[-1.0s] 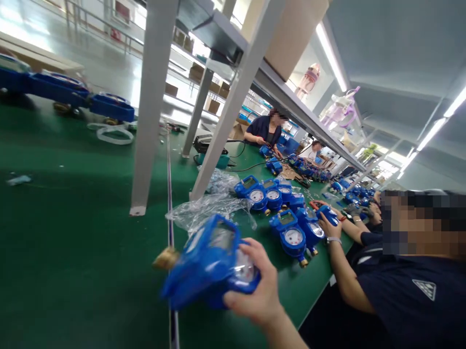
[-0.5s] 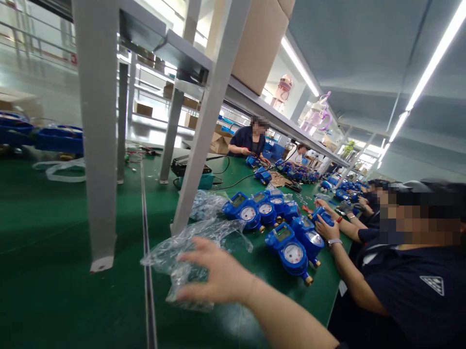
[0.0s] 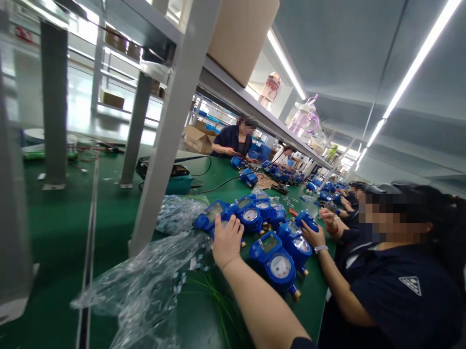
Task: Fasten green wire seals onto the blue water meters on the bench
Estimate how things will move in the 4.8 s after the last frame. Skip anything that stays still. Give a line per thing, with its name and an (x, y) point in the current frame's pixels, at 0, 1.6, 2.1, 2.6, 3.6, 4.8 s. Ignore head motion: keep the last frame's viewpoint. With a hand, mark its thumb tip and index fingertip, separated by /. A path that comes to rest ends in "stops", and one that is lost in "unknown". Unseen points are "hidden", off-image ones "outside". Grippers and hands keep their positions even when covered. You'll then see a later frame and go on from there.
blue water meter: (274, 262) (290, 288) (286, 290) outside (276, 313) (291, 340)
bunch of green wire seals: (217, 299) (217, 299) (217, 299) (217, 299) outside hidden
right hand: (267, 224)/(265, 216) (293, 294)/(288, 256) (272, 330)/(283, 267) outside/(310, 334) (291, 341)/(274, 300) outside

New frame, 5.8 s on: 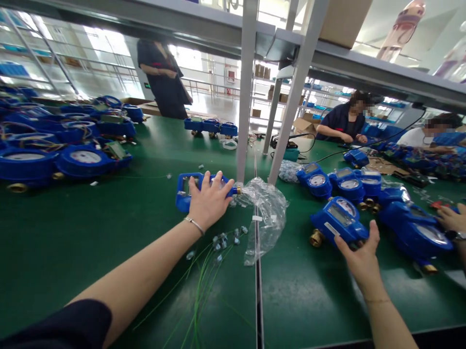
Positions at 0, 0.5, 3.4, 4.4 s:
blue water meter: (202, 193) (210, 184) stops
blue water meter: (339, 223) (330, 239) (329, 228) (320, 225)
bunch of green wire seals: (208, 267) (187, 271) (218, 224) (218, 224)
left hand: (234, 198)/(235, 184) (216, 243)/(239, 241) (337, 289)/(304, 246) (316, 236)/(319, 206)
right hand: (336, 236)/(372, 225) (342, 257)/(355, 232) outside/(418, 260) (363, 276)/(358, 270)

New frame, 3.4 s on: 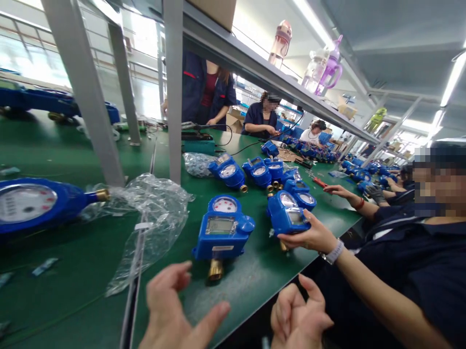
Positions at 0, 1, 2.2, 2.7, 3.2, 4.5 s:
green wire seal: hidden (256, 284) (223, 263) (224, 259) (245, 263) (242, 276)
left hand: (224, 298)/(191, 263) (204, 245)/(215, 208) (200, 288)/(209, 272) (221, 277)/(220, 288) outside (226, 283)/(229, 292)
right hand: (314, 209)/(293, 233) (242, 273)/(241, 267) (227, 257)/(225, 261) (233, 256)/(226, 260) (241, 263)/(239, 264) (247, 282)/(251, 272)

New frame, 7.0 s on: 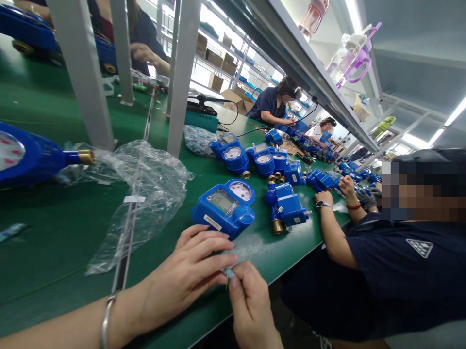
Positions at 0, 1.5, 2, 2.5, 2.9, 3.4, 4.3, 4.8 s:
green wire seal: (229, 273) (225, 287) (223, 292) (223, 291) (230, 294) (228, 290) (219, 266) (222, 264)
left hand: (223, 272)/(237, 264) (231, 283)/(219, 312) (226, 290)/(211, 319) (226, 292)/(228, 305) (226, 278)/(215, 310) (231, 286)/(221, 320) unknown
right hand: (235, 281)/(224, 288) (229, 303)/(220, 311) (224, 292)/(221, 318) (231, 290)/(217, 308) (236, 314)/(228, 307) (231, 312)/(224, 298) (227, 270)/(212, 286) unknown

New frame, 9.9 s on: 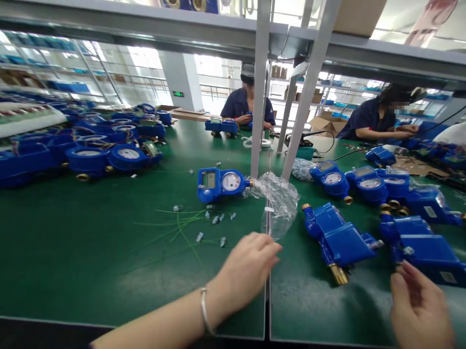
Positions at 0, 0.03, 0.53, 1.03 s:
green wire seal: (223, 241) (222, 239) (213, 209) (170, 165)
left hand: (273, 262)/(281, 253) (258, 252)/(264, 244) (212, 212)/(211, 212) (182, 184)/(177, 169)
right hand: (388, 276)/(398, 262) (386, 283)/(396, 269) (329, 313)/(325, 298) (325, 315)/(319, 289)

